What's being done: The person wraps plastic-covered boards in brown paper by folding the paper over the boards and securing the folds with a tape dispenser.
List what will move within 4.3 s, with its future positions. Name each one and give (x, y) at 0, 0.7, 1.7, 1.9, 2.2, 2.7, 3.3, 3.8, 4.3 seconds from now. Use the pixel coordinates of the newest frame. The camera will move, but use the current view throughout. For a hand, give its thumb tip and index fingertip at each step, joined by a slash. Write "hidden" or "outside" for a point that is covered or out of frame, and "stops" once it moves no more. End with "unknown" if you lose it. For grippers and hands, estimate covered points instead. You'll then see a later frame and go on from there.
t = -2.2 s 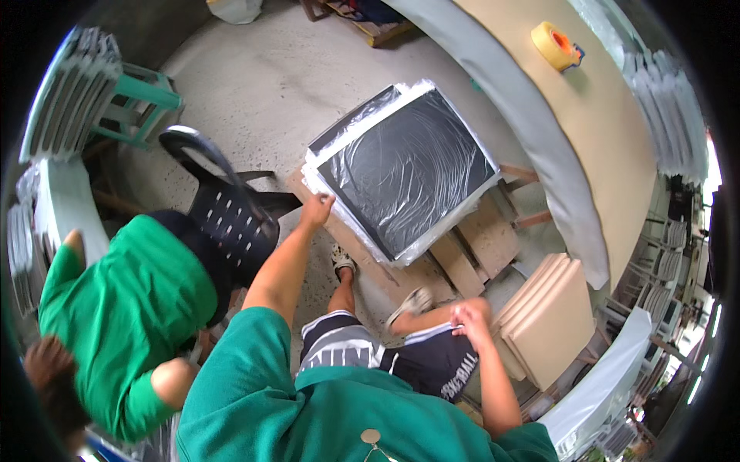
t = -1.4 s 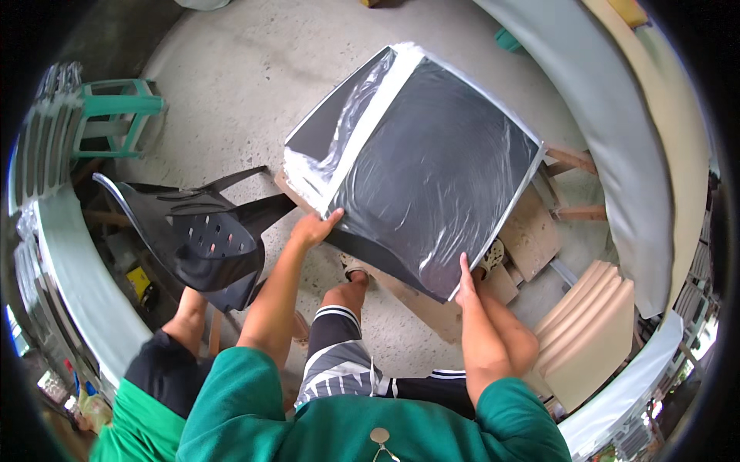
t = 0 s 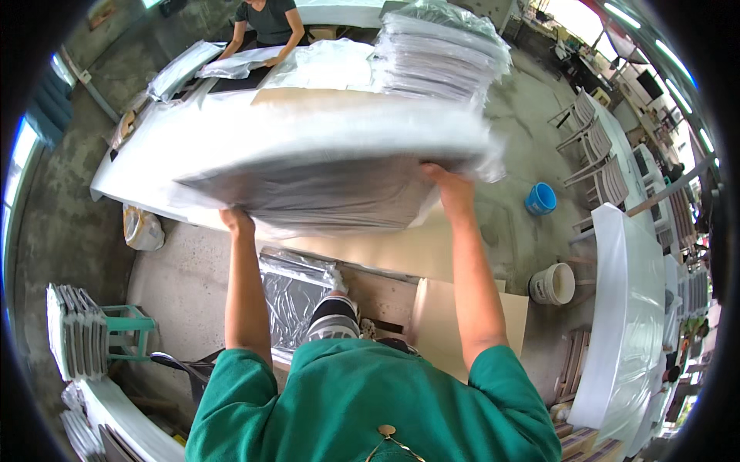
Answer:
stack of plastic-covered black boards: (335, 167) (343, 177) (353, 149) (358, 164) (358, 166) (357, 166) (359, 165) (409, 159) (397, 170)
brown wrapping paper sheet: (370, 248) (370, 248) (370, 248) (370, 248) (370, 248) (260, 136) (292, 145) (353, 175) (344, 161)
tape dispenser with yellow tape roll: (274, 175) (274, 175) (274, 175) (263, 181) (236, 183) (187, 187) stops
left hand: (220, 191)/(224, 182) (241, 217)/(250, 219) (303, 148)/(302, 166) (294, 174)/(287, 163) (250, 194)/(236, 183) (228, 176)/(212, 178) (290, 167)/(291, 163) (383, 204)/(381, 204) (377, 199)/(374, 200)
right hand: (417, 164)/(430, 139) (445, 169)/(451, 162) (399, 157)/(411, 179) (403, 164)/(418, 183) (404, 158)/(417, 180) (406, 157)/(419, 178) (401, 161)/(416, 182) (395, 167)/(403, 186) (454, 209)/(474, 212)

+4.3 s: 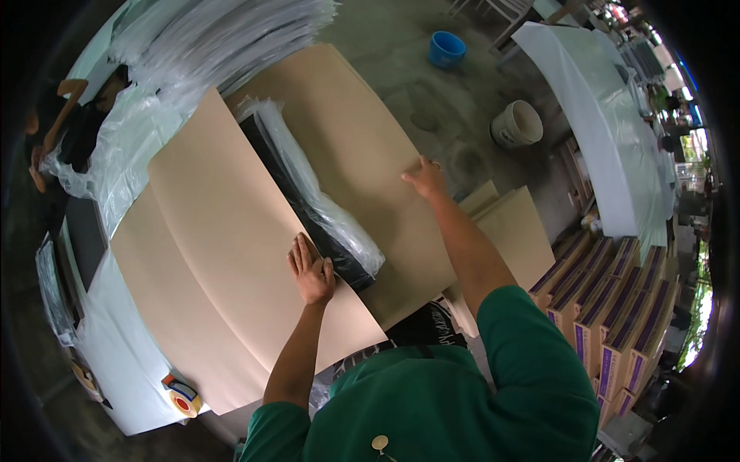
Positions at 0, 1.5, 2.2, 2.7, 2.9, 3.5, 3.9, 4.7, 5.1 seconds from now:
brown wrapping paper sheet: (249, 237) (255, 249) (259, 235) (269, 229) (268, 231) (263, 229) (265, 226) (275, 228) (269, 237)
left hand: (328, 261)/(323, 259) (199, 272)/(191, 263) (256, 230)/(245, 217) (252, 237)/(257, 240) (203, 268)/(207, 259) (220, 242)/(202, 236) (225, 228)/(208, 219) (226, 224)/(209, 216) (233, 224)/(220, 209)
right hand: (404, 176)/(424, 157) (271, 239)/(270, 245) (264, 263)/(274, 266) (298, 166)/(297, 151) (304, 150)/(307, 133) (251, 232)/(250, 188) (254, 246)/(255, 203) (261, 227)/(259, 201) (267, 202)/(264, 204)

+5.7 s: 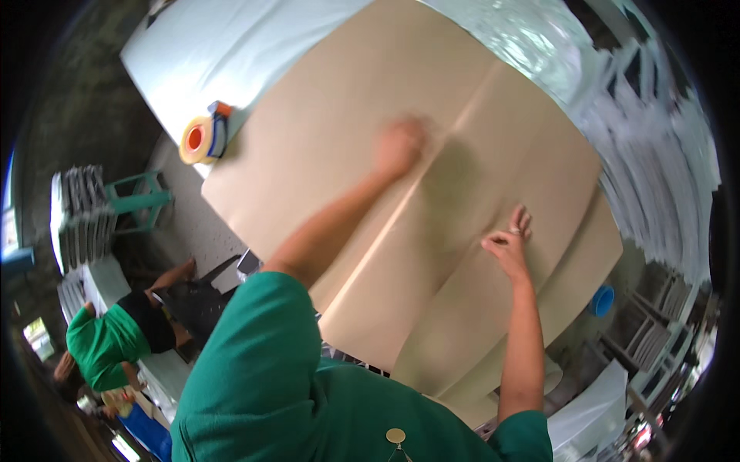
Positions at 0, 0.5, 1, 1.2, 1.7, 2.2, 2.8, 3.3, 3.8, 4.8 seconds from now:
brown wrapping paper sheet: (468, 231) (468, 224) (462, 228) (466, 235) (453, 243) (444, 240) (451, 264) (454, 270) (450, 272) (461, 257)
tape dispenser with yellow tape roll: (205, 136) (227, 125) (214, 126) (378, 80) (467, 212) (349, 377) (327, 167) stops
left hand: (390, 136)/(387, 121) (225, 100)/(209, 85) (230, 121)/(221, 102) (386, 89)/(368, 35) (501, 204)/(476, 193) (374, 378)/(356, 360) (341, 249)/(335, 226) (357, 308)/(341, 287) (364, 307)/(347, 302) (400, 324)/(421, 310)
right hand: (482, 240)/(489, 233) (478, 235)/(513, 192) (474, 241)/(510, 200) (474, 241)/(512, 200) (463, 241)/(499, 188) (460, 236)/(487, 181) (458, 362)/(479, 346) (475, 366)/(484, 357) (471, 360)/(471, 357) (457, 348)/(500, 332)

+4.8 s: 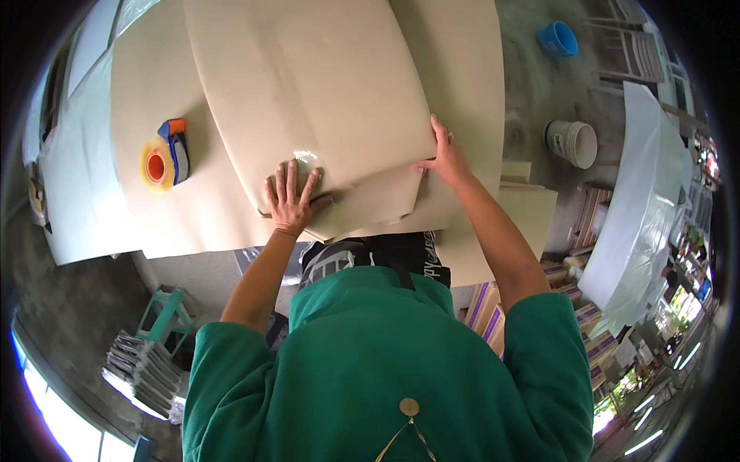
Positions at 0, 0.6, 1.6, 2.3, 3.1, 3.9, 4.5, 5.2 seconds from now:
brown wrapping paper sheet: (318, 98) (312, 87) (326, 92) (336, 88) (328, 76) (323, 62) (330, 108) (319, 83)
tape dispenser with yellow tape roll: (164, 158) (164, 158) (164, 158) (359, 67) (227, 262) (325, 140) (427, 99) (252, 220)
left hand: (329, 197)/(315, 168) (397, 163)/(417, 137) (339, 173)/(321, 183) (368, 97)/(366, 46) (258, 250)/(260, 229) (360, 146)/(352, 129) (469, 111)/(456, 83) (277, 219)/(266, 203)
right hand: (411, 171)/(435, 118) (365, 222)/(367, 239) (371, 179)/(437, 146) (355, 165)/(407, 129) (351, 165)/(403, 128) (351, 161)/(405, 136) (354, 163)/(414, 131) (353, 163)/(410, 126)

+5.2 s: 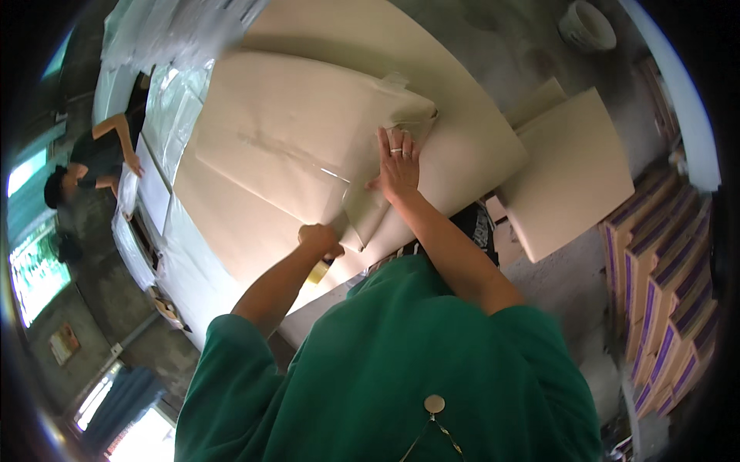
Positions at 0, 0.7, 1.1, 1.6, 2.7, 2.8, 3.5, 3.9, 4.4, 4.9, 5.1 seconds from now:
brown wrapping paper sheet: (310, 144) (300, 133) (315, 147) (137, 131) (341, 110) (347, 106) (332, 150) (339, 141) stops
tape dispenser with yellow tape roll: (321, 263) (275, 258) stops
left hand: (336, 255)/(326, 247) (305, 210)/(311, 202) (281, 218)/(313, 205) (212, 281)/(228, 262) (381, 54)/(368, 53) (359, 72)/(346, 65) (330, 233)/(328, 225) (362, 234)/(367, 241) (363, 242)/(370, 243) (370, 245)/(376, 261) (360, 232)/(373, 227)
right hand: (370, 185)/(387, 130) (361, 73)/(389, 64) (383, 93)/(408, 93) (349, 72)/(359, 44) (398, 165)/(378, 183) (398, 145)/(390, 160) (440, 114)/(438, 100) (430, 101)/(447, 108) (426, 111)/(441, 117) (427, 102)/(443, 107) (426, 102)/(436, 107)

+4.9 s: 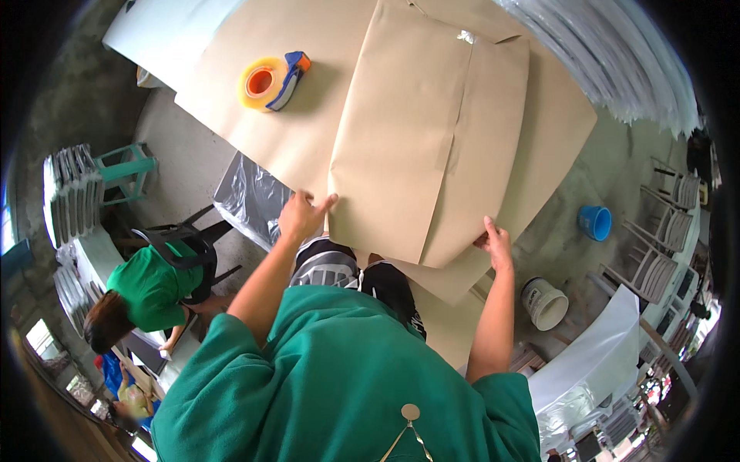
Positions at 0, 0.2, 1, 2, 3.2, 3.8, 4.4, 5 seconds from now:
brown wrapping paper sheet: (430, 139) (428, 134) (427, 124) (447, 124) (451, 122) (442, 127) (455, 127) (433, 106)
tape dispenser with yellow tape roll: (272, 82) (272, 82) (272, 82) (272, 82) (270, 79) (505, 162) (301, 145) (265, 80)
left hand: (332, 195)/(310, 202) (338, 177)/(343, 185) (366, 204)/(387, 182) (429, 194)/(462, 196) (268, 82)/(252, 66) (532, 198)/(539, 188) (320, 167)/(325, 146) (277, 102)/(283, 74)
right hand: (485, 217)/(477, 224) (484, 215)/(476, 218) (449, 218)/(465, 186) (427, 236)/(410, 248) (423, 184)/(487, 200) (422, 173)/(486, 181) (424, 176)/(484, 176) (491, 172)/(512, 185)

